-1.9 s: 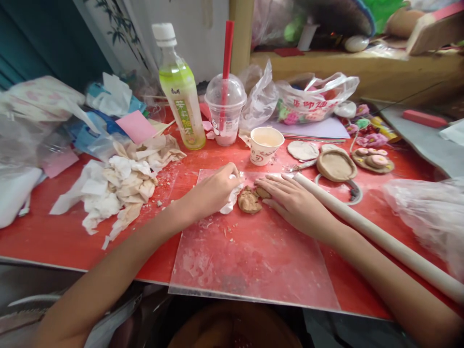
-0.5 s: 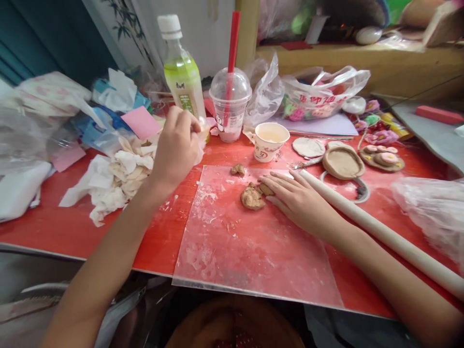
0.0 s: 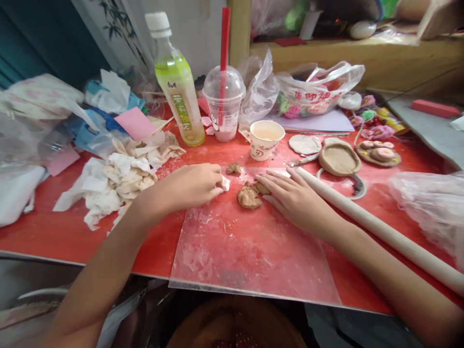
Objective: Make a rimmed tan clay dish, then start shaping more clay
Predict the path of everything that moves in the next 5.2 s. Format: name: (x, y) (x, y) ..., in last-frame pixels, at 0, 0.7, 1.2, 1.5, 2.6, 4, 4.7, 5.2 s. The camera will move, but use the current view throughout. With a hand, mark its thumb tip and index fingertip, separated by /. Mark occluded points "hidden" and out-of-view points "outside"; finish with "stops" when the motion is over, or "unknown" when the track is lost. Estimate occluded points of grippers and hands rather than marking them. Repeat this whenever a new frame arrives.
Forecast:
crumpled white tissue: (225, 184) (202, 214) (174, 159) stops
tan clay lump: (233, 169) (233, 169) (233, 169) (234, 169) (230, 172) (236, 167) (232, 161) (222, 164)
left hand: (222, 184)/(222, 189) (219, 201)/(217, 206) (234, 175)/(238, 161) (233, 165)/(240, 158) (239, 164)/(239, 174) (237, 170)/(237, 172) (236, 162)/(234, 159) (227, 159)/(236, 158)
right hand: (264, 196)/(254, 180) (265, 196)/(254, 180) (266, 190)/(257, 171) (264, 194)/(259, 170) (271, 186)/(264, 171) (268, 192)/(258, 175) (272, 192)/(262, 177) (272, 193)/(260, 178)

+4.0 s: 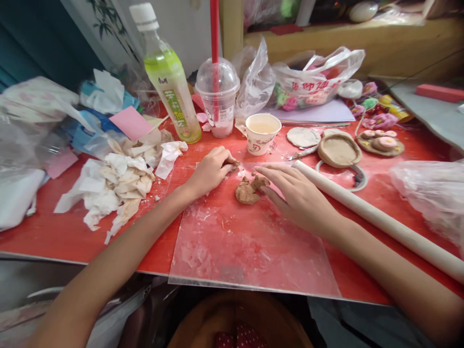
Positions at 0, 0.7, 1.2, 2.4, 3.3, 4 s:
tan clay lump: (232, 162) (227, 156) (217, 160) (231, 177) (225, 167) (229, 171)
left hand: (234, 166)/(234, 168) (231, 157)/(229, 155) (223, 155)/(231, 153) (232, 176)/(230, 185) (228, 163)/(236, 165) (233, 166)/(239, 175)

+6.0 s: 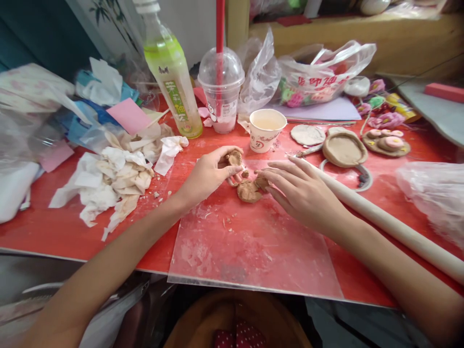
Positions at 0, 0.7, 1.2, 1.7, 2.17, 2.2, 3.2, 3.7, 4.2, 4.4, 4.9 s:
tan clay lump: (233, 159) (231, 170) (221, 158) (224, 162) (228, 162) (228, 162) (228, 165) (229, 160) (226, 167) (225, 170) (228, 163)
flattened tan clay piece: (262, 182) (262, 182) (262, 182) (262, 182) (262, 182) (262, 182) (262, 182) (262, 182) (263, 182) (264, 181) (274, 171)
left hand: (244, 167)/(245, 157) (233, 169)/(239, 175) (233, 150)/(234, 158) (229, 158)/(237, 159) (230, 153)/(240, 151) (229, 152)/(239, 147) (232, 162)/(236, 172) (238, 160)/(242, 156) (248, 155)/(239, 167) (246, 161)/(240, 170) (243, 169)/(243, 159)
right hand: (270, 189)/(260, 176) (268, 188)/(260, 177) (269, 188)/(262, 177) (270, 187)/(262, 176) (270, 187)/(261, 176) (270, 187)/(261, 176) (270, 188)/(259, 177) (271, 187)/(260, 177) (265, 191)/(262, 174) (267, 189)/(263, 176) (278, 180)/(268, 162)

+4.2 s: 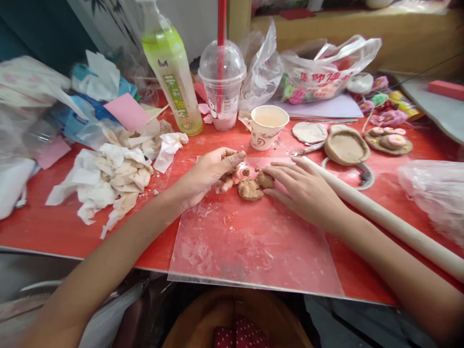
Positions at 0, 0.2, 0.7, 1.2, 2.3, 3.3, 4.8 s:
crumpled white tissue: (169, 149) (169, 149) (169, 149) (169, 149) (169, 149) (175, 145) (292, 174)
tan clay lump: (228, 164) (226, 168) (229, 160) (236, 167) (252, 164) (295, 162) (306, 156)
flattened tan clay piece: (265, 180) (265, 179) (276, 169) (279, 165) (279, 176) hidden hidden
left hand: (250, 152)/(240, 164) (247, 158)/(242, 167) (244, 166)/(244, 157) (247, 168)/(251, 163) (254, 164)/(257, 154) (181, 144)/(188, 143) (274, 190)/(275, 193)
right hand: (266, 189)/(263, 172) (268, 187)/(264, 174) (280, 178)/(270, 160) (288, 160)/(275, 161) (275, 174)/(263, 181) (298, 153)/(289, 163) (306, 144)/(298, 152)

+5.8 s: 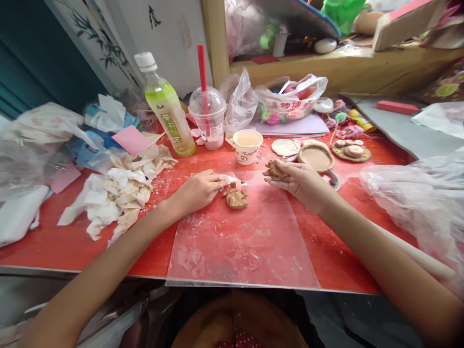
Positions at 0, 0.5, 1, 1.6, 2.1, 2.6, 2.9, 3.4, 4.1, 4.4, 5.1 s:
crumpled white tissue: (228, 180) (183, 167) (172, 174) stops
tan clay lump: (276, 170) (267, 176) (262, 180) (256, 188) (254, 192) (250, 192) (247, 197) (232, 178) (225, 172) (232, 176) (237, 189)
left hand: (219, 186)/(232, 183) (184, 162)/(190, 161) unknown
right hand: (275, 160)/(270, 167) (265, 169)/(259, 172) (262, 174)/(255, 178) (251, 190)/(250, 199) (246, 192)/(246, 202) (256, 185)/(249, 172) (251, 188)/(241, 180) (269, 167)/(257, 168) (261, 175)/(253, 180) (259, 179)/(253, 182) (258, 181)/(252, 185)

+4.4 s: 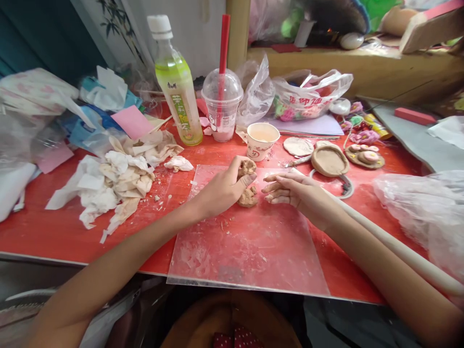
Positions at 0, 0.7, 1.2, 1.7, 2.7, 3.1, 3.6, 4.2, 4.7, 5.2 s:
tan clay lump: (246, 171) (248, 186) (257, 185) (258, 190) (255, 188) (246, 182) (241, 172) (237, 177) (239, 182) (248, 175)
flattened tan clay piece: hidden hidden hidden hidden hidden (273, 189) (283, 179) (280, 179) (279, 180) (284, 162)
left hand: (255, 173)/(252, 174) (244, 185)/(251, 188) (257, 187)/(265, 188) (264, 200)/(257, 193) (260, 194)/(260, 179) (251, 184)/(250, 189) (254, 184)/(255, 173) (249, 171)/(251, 166) (245, 180)/(254, 181) (251, 194)/(261, 161)
right hand: (274, 177)/(266, 180) (273, 179)/(265, 183) (262, 195)/(254, 191) (263, 195)/(273, 212) (263, 193)/(255, 184) (270, 186)/(268, 197) (284, 171)/(279, 180) (282, 171)/(278, 180) (281, 173)/(277, 181) (284, 176)/(275, 157)

